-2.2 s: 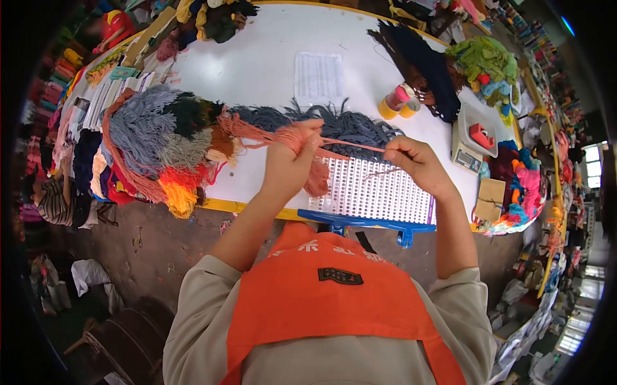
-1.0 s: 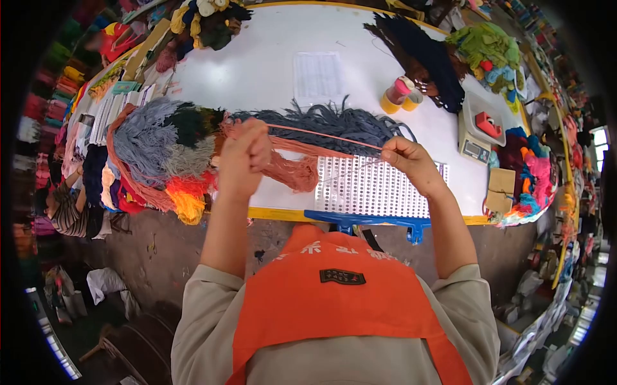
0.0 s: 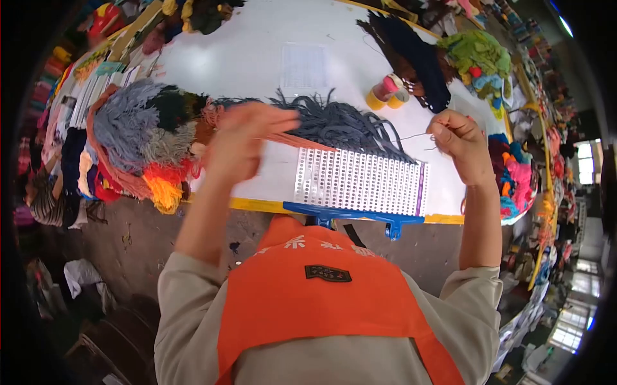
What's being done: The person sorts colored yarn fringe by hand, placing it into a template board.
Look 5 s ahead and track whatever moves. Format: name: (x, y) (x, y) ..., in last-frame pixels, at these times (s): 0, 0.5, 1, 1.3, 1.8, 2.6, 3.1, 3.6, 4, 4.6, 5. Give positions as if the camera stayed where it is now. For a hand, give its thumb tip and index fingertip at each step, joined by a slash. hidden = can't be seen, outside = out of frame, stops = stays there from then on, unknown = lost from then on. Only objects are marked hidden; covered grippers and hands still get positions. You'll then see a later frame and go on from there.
salmon pink yarn bundle: (236, 130) (321, 143) (326, 154) (295, 130) (313, 158) (324, 169) (335, 172) (250, 152) (181, 153) (306, 134) (335, 133)
thin dark stray thread: (415, 137) (397, 109) (388, 113) (419, 126) (374, 114) hidden hidden hidden hidden hidden hidden
small bunch of salmon yarn strands: hidden hidden hidden hidden hidden hidden hidden (390, 168) (453, 188) (424, 155) (479, 167)
left hand: (265, 114)/(276, 115) (337, 129)/(347, 137) (346, 145)/(358, 166) (342, 114)/(352, 117) (324, 138)/(354, 149) (328, 145)/(355, 144) (339, 151)/(359, 151) (223, 122)/(229, 121) (130, 134)/(129, 133) (341, 138)/(346, 141) (396, 138)/(401, 135)
right hand: (436, 126)/(433, 130) (441, 56)/(432, 64) (439, 57)/(434, 61) (443, 51)/(429, 63) (409, 99)/(418, 90) (343, 167)/(342, 167) (364, 164)/(358, 167) (456, 166)/(449, 165) (502, 186)/(503, 186) (405, 150)/(403, 149) (555, 178)/(554, 181)

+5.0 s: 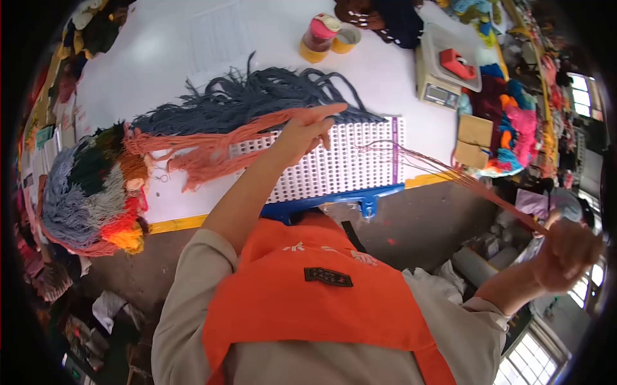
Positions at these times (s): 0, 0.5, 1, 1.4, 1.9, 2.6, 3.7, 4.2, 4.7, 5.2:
salmon pink yarn bundle: (236, 146) (221, 182) (141, 193) (118, 193) (214, 302) (226, 281) (205, 259) (167, 210) (216, 153) (217, 146)
small bunch of salmon yarn strands: (472, 185) (530, 247) (510, 256) (509, 239) (368, 247) (320, 259) (268, 241) (380, 182) (378, 147) (357, 141)
left hand: (331, 124)/(341, 112) (304, 187)/(304, 195) (75, 185)/(77, 183) (41, 216)/(44, 213) (242, 297)/(242, 292) (218, 272)/(221, 265) (251, 251)/(252, 256) (110, 205)/(117, 208) (272, 136)/(275, 139) (280, 136)/(279, 142)

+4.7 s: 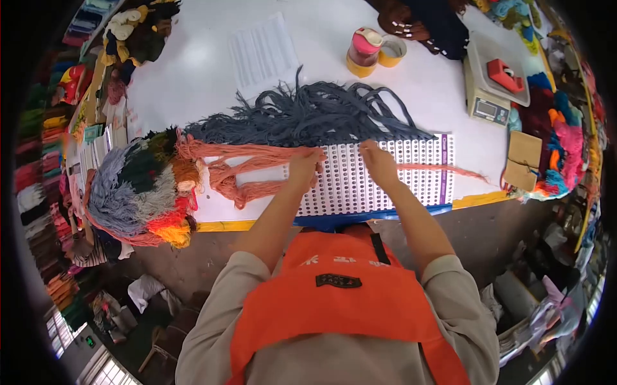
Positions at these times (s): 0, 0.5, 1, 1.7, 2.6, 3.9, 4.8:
salmon pink yarn bundle: (265, 166) (267, 158) (275, 152) (240, 168) (224, 262) (226, 309) (236, 313)
small bunch of salmon yarn strands: (424, 167) (404, 160) (404, 159) (287, 146) hidden hidden hidden
left hand: (320, 152)/(323, 154) (329, 151)/(328, 157) (330, 156)/(335, 152) (223, 147)/(222, 154) (230, 255)/(263, 241) (245, 315)/(261, 315) (245, 321)/(278, 302)
right hand: (362, 150)/(364, 149) (340, 144)/(343, 136) (340, 148)/(339, 136) (338, 142)/(340, 140) (265, 262)/(265, 259) (263, 320)/(266, 317) (268, 311)/(268, 308)

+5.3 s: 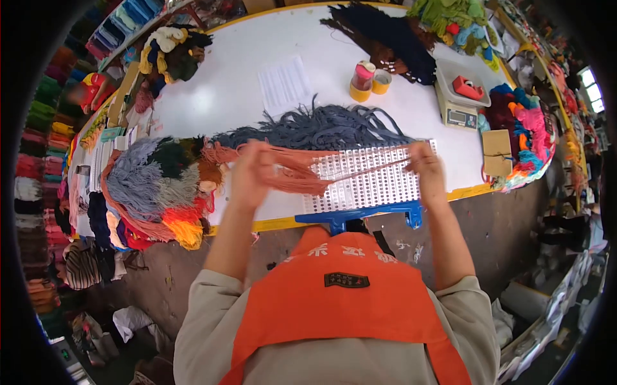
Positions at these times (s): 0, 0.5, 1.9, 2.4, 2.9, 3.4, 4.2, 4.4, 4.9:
salmon pink yarn bundle: (284, 171) (222, 182) (304, 141) (293, 145) (285, 132) (290, 154) (313, 168) (319, 169) (325, 167)
small bunch of salmon yarn strands: (371, 170) (458, 167) (407, 144) (325, 141) (324, 144) hidden hidden hidden hidden
left hand: (252, 144)/(264, 149) (159, 168)/(165, 165) (349, 144)/(352, 144) (282, 135)/(282, 139) (290, 123)/(306, 126) (313, 140)/(332, 133) (311, 150)/(335, 152) (305, 145)/(342, 144) (316, 144)/(348, 140)
right hand: (415, 153)/(411, 156) (512, 152)/(511, 151) (356, 147)/(354, 142) (355, 142)/(354, 143) (344, 145)/(348, 133) (329, 156)/(327, 154) (343, 164)/(341, 165) (350, 159)/(347, 162) (344, 165)/(346, 164)

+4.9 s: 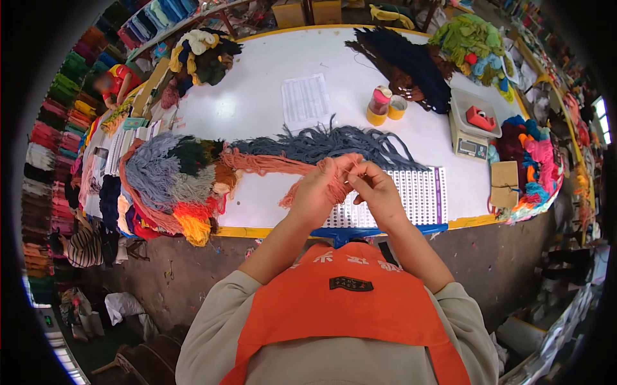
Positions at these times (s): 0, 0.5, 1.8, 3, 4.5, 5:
salmon pink yarn bundle: (332, 179) (330, 166) (312, 173) (322, 173) (322, 175) (332, 188)
left hand: (326, 157)/(355, 158) (342, 157)/(357, 159) (361, 168)/(364, 171) (375, 175)/(374, 176) (333, 164)/(357, 170) (334, 176)/(364, 177)
right hand: (349, 179)/(351, 179) (361, 167)/(357, 168) (375, 167)/(375, 167) (375, 169)/(373, 163) (360, 179)/(357, 180) (349, 195)/(349, 194)

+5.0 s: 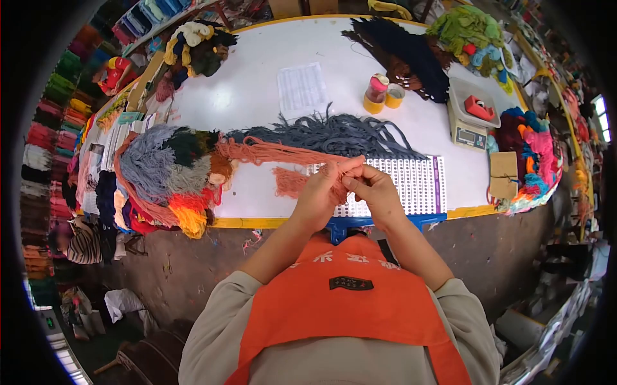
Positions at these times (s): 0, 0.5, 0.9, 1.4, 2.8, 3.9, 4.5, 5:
salmon pink yarn bundle: (328, 173) (322, 178) (328, 179) (322, 177) (336, 157) (299, 173) (314, 169) (327, 156)
small bunch of salmon yarn strands: hidden hidden hidden hidden hidden (463, 175) (425, 159) (429, 163)
left hand: (330, 160)/(361, 162) (310, 157)/(347, 158) (318, 161)/(352, 158) (329, 166)/(357, 163) (349, 144)/(362, 140) (301, 145)/(305, 149) (366, 162)/(365, 166) (364, 149)/(366, 151)
right hand: (345, 181)/(346, 179) (353, 171)/(351, 171) (351, 173)/(348, 174) (347, 181)/(346, 181) (369, 156)/(365, 159) (455, 154)/(453, 147) (377, 156)/(378, 153) (378, 155)/(376, 151)

